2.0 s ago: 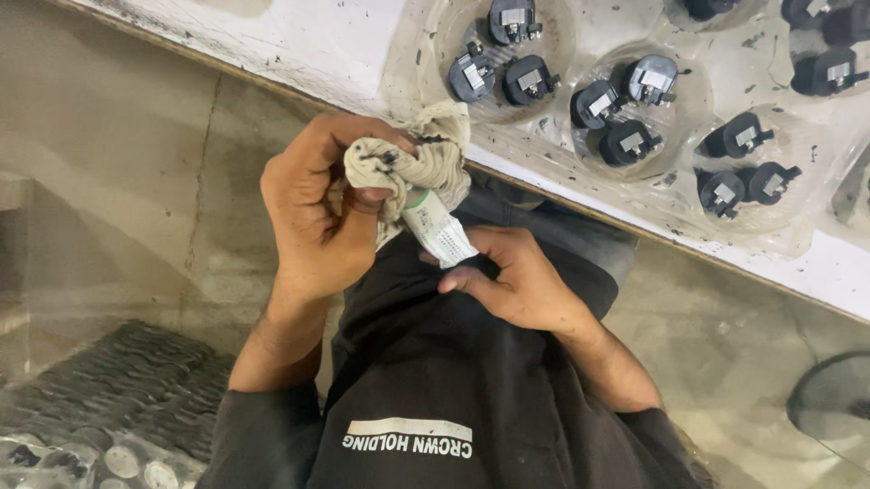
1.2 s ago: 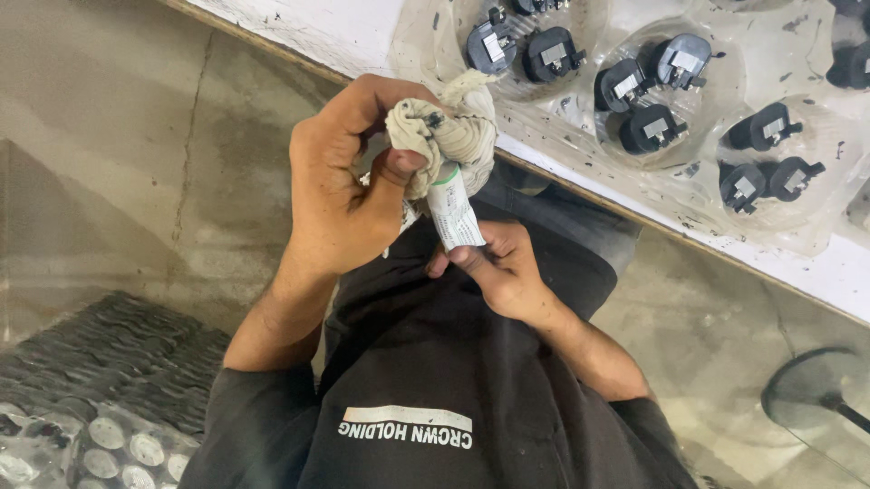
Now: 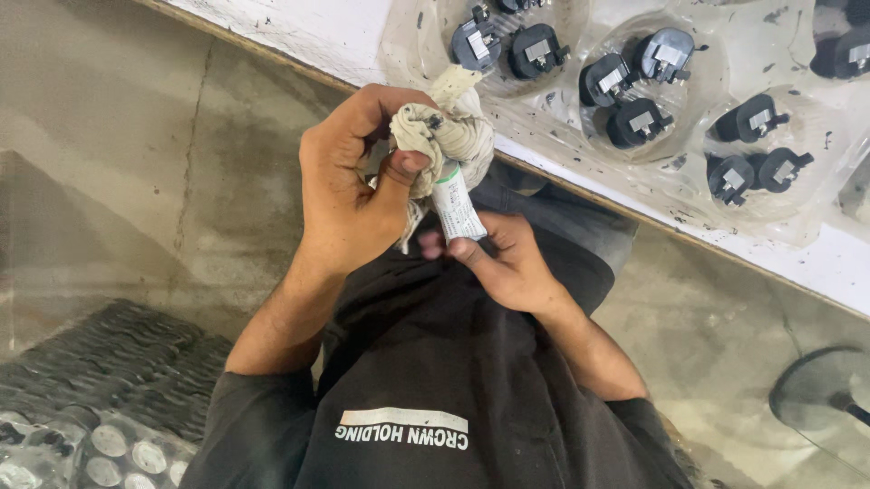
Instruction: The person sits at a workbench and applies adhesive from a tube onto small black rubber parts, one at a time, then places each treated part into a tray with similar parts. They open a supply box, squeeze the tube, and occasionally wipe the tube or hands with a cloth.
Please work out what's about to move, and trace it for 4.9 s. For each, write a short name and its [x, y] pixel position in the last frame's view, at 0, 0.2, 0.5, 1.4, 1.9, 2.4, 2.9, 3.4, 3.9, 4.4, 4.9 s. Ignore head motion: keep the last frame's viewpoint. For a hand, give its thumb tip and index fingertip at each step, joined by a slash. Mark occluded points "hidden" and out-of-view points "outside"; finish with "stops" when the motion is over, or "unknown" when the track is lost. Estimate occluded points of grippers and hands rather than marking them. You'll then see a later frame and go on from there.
stained off-white cloth: [443, 139] [444, 137] [449, 141] [447, 148] [420, 138] [426, 140] [439, 159] [410, 150] [413, 152] [426, 163] [429, 174]
white and blue adhesive tube: [455, 205] [451, 216] [464, 213] [456, 223] [443, 215] [429, 227] [439, 258] [418, 222] [415, 222] [422, 247] [416, 259]
left hand: [421, 136]/[427, 128] [420, 135]/[426, 127] [424, 140]/[432, 129] [423, 145]/[428, 133] [384, 125]/[391, 104] [366, 97]/[395, 82] [381, 128]/[411, 107] [345, 141]/[375, 107] [340, 136]/[370, 106] [353, 133]/[387, 115] [359, 147]/[399, 125]
right hand: [455, 241]/[438, 240] [474, 245]/[437, 247] [480, 239]/[449, 256] [467, 259]/[438, 271] [464, 274]/[453, 232] [455, 311]/[429, 321] [450, 358]/[439, 360] [455, 274]/[432, 288] [475, 277]/[430, 288] [446, 335]/[430, 322] [430, 314]/[406, 332]

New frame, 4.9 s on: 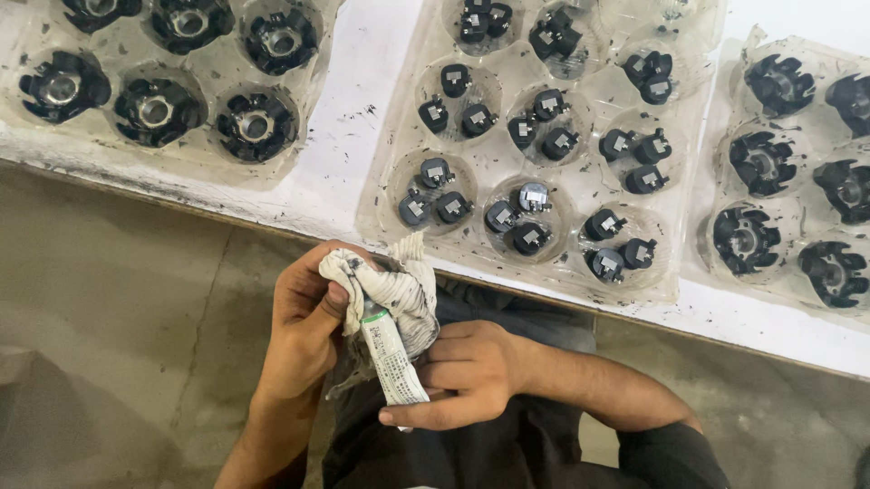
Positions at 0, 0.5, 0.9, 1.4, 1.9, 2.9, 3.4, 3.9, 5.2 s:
stained off-white cloth: [389, 292] [367, 282] [371, 278] [374, 276] [374, 270] [395, 184] stops
white and blue adhesive tube: [389, 356] [387, 341] [407, 317] [422, 312] [459, 291] [634, 306] [663, 329] [687, 331] [623, 351]
left hand: [342, 281]/[369, 267] [314, 285]/[334, 261] [348, 300]/[343, 279] [354, 291]/[347, 274] [351, 292]/[374, 262] [390, 92]/[385, 54] [573, 70]/[558, 74] [536, 110]/[512, 95] [523, 285]/[529, 237]
right hand: [407, 404]/[385, 414] [398, 417]/[401, 372] [430, 343]/[421, 306] [443, 322]/[454, 297] [473, 305]/[488, 286] [654, 326]/[645, 293] [681, 352]/[674, 313] [689, 362]/[702, 331] [637, 376]/[695, 382]

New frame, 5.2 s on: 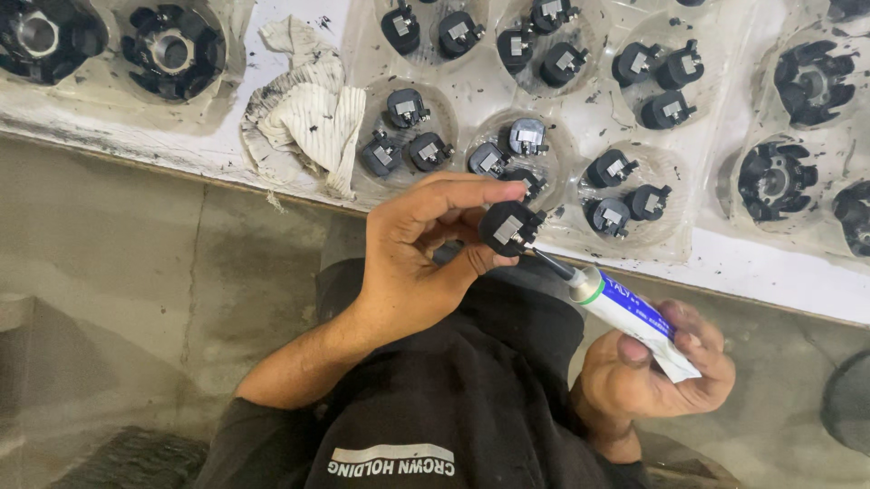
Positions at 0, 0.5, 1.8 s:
white and blue adhesive tube: [620, 307] [609, 308] [602, 308]
left hand: [509, 245]/[516, 189] [508, 254]/[521, 193] [522, 258]/[525, 199]
right hand: [634, 335]/[696, 340] [618, 334]/[671, 342] [614, 331]/[660, 345]

